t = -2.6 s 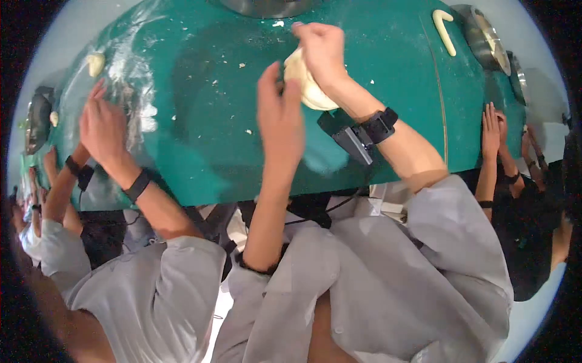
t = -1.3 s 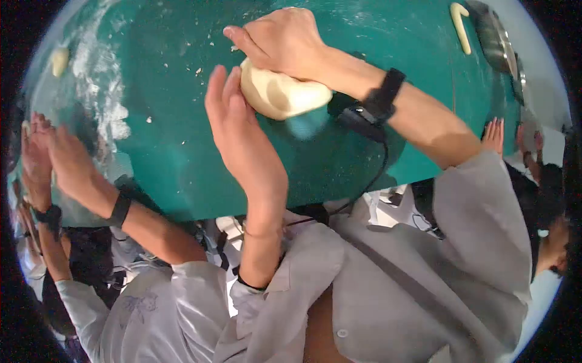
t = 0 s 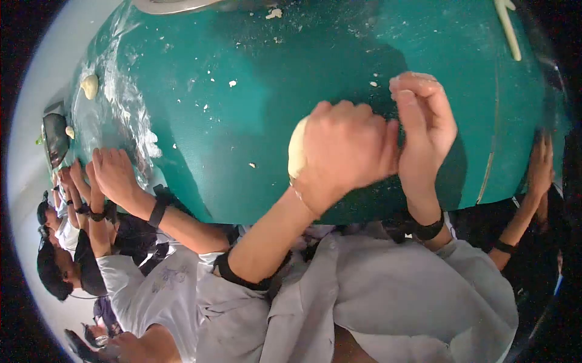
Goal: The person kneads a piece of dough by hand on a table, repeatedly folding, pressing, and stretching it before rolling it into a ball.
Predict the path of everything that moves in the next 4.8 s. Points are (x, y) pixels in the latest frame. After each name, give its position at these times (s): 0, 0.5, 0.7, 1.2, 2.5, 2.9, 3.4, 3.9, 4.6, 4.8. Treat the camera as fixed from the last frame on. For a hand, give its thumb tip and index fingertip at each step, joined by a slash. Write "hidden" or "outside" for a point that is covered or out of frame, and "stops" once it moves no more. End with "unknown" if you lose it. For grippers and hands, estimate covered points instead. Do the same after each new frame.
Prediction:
pale yellow dough ball: (318, 150) (302, 191) (304, 205) (273, 127) (335, 151) (333, 143) (329, 204) (305, 116) (371, 197) (371, 144)
left hand: (388, 131)/(370, 140) (266, 171)/(255, 122) (241, 204)/(251, 147) (248, 168)/(224, 132) (366, 97)/(346, 108) (286, 93)/(311, 101) (267, 189)/(267, 157) (238, 122)/(248, 96) (376, 181)/(366, 177) (374, 95)/(363, 111)
right hand: (405, 91)/(398, 88) (287, 188)/(269, 148) (295, 238)/(286, 206) (225, 96)/(258, 97) (374, 84)/(356, 87) (332, 109)/(329, 102) (298, 217)/(322, 209) (264, 42)/(285, 59) (412, 131)/(402, 169) (393, 74)/(386, 93)

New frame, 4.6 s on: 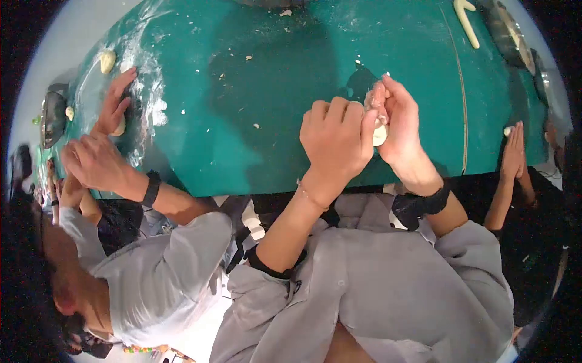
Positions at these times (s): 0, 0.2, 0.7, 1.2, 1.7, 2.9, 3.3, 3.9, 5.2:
pale yellow dough ball: (364, 132) (358, 94) (338, 101) (305, 103) (301, 63) (322, 72) (333, 118) (292, 85) (298, 72)
left hand: (366, 112)/(357, 114) (356, 55)/(350, 73) (318, 45)/(307, 28) (212, 113)/(225, 93) (263, 81)/(268, 60) (285, 100)/(278, 72) (278, 108)/(307, 92) (224, 129)/(246, 105) (267, 106)/(255, 83)
right hand: (387, 75)/(385, 102) (369, 45)/(365, 56) (323, 59)/(325, 49) (261, 116)/(285, 106) (315, 12)/(321, 2) (338, 18)/(337, 37) (343, 118)/(355, 92) (263, 60)/(281, 59) (272, 26)/(282, 43)

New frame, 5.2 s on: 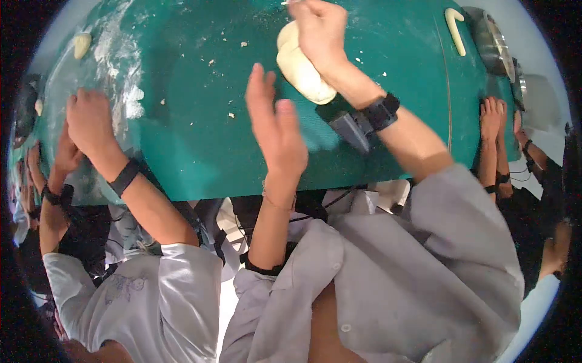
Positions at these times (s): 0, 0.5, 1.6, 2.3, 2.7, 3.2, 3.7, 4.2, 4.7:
pale yellow dough ball: (305, 64) (362, 142) (347, 89) (297, 69) (324, 71) (303, 119) (280, 44) (327, 60) (330, 91)
left hand: (278, 95)/(260, 69) (340, 127)/(322, 72) (305, 113)/(300, 74) (236, 102)/(232, 85) (282, 99)/(274, 67) (209, 130)/(223, 85) (274, 95)/(259, 65) (316, 100)/(307, 70) (261, 102)/(279, 85)
right hand: (284, 10)/(289, 31) (372, 130)/(370, 109) (359, 74)/(339, 63) (238, 29)/(262, 35) (329, 23)/(329, 14) (284, 138)/(293, 108) outside/(296, 11) (356, 70)/(360, 56) (334, 97)/(335, 66)

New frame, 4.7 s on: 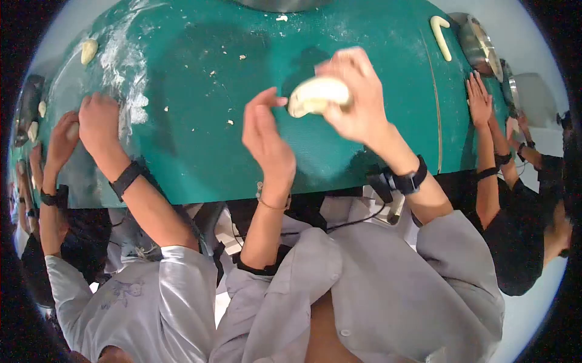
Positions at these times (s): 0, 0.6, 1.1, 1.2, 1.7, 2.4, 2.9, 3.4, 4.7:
pale yellow dough ball: (320, 95) (290, 96) (307, 99) (320, 103) (310, 125) (322, 87) (294, 115) (267, 65) (285, 86)
left hand: (258, 106)/(274, 92) (247, 107)/(249, 93) (273, 109)/(270, 85) (281, 113)/(279, 87) (242, 109)/(244, 100) (315, 105)/(288, 77) (218, 124)/(236, 93) (241, 105)/(233, 83) (255, 105)/(245, 88)
right hand: (324, 101)/(323, 72) (253, 67)/(269, 73) (298, 78)/(302, 60) (291, 93)/(294, 58) (291, 118)/(298, 115) (344, 56)/(347, 44) (278, 153)/(276, 114) (257, 17)/(265, 30) (280, 25)/(287, 40)

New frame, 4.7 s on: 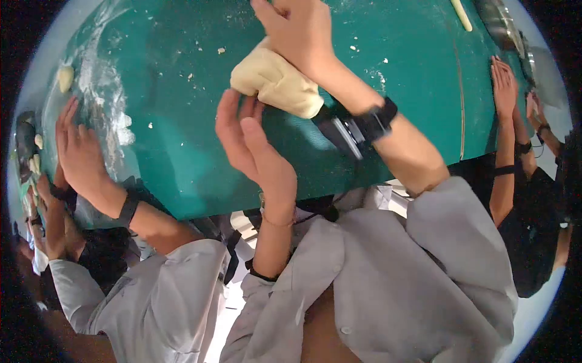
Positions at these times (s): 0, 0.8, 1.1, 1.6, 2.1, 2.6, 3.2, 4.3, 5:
pale yellow dough ball: (276, 80) (325, 134) (283, 82) (327, 112) (284, 112) (293, 55) (335, 139) (348, 102) (318, 40)
left hand: (238, 118)/(226, 94) (221, 131)/(229, 114) (224, 124)/(225, 109) (257, 119)/(264, 89) (226, 123)/(226, 105) (270, 111)/(232, 80) (254, 115)/(258, 84) (290, 146)/(280, 117) (382, 131)/(372, 95)
right hand: (256, 5)/(269, 21) (294, 158)/(304, 147) (227, 53)/(244, 48) (351, 102)/(319, 58) (236, 89)/(277, 93) (322, 34)/(315, 45) (307, 145)/(325, 126) (315, 122)/(327, 100) outside/(324, 9)

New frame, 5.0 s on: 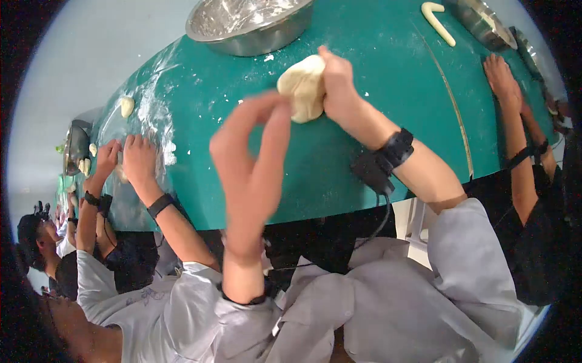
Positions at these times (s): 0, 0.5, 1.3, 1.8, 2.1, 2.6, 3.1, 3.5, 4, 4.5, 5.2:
pale yellow dough ball: (305, 88) (313, 115) (301, 95) (290, 85) (299, 99) (290, 106) (293, 110) (291, 111) (291, 110) (300, 104) (306, 102)
left hand: (284, 115)/(282, 99) (327, 126)/(329, 106) (316, 66)/(301, 63) (247, 44)/(283, 28) (274, 46)/(295, 43) (260, 58)/(269, 54) (252, 57)/(262, 59) (272, 61)/(281, 59) (257, 56)/(268, 54) (279, 56)/(280, 46) (322, 114)/(325, 89)
right hand: (317, 48)/(305, 63) (322, 52)/(314, 76) (322, 51)/(317, 61) (279, 109)/(284, 55) (296, 125)/(285, 68) (281, 110)/(266, 76) (279, 102)/(285, 92) (275, 112)/(282, 90) (269, 119)/(272, 85) (322, 43)/(311, 35) (334, 39)/(328, 45)

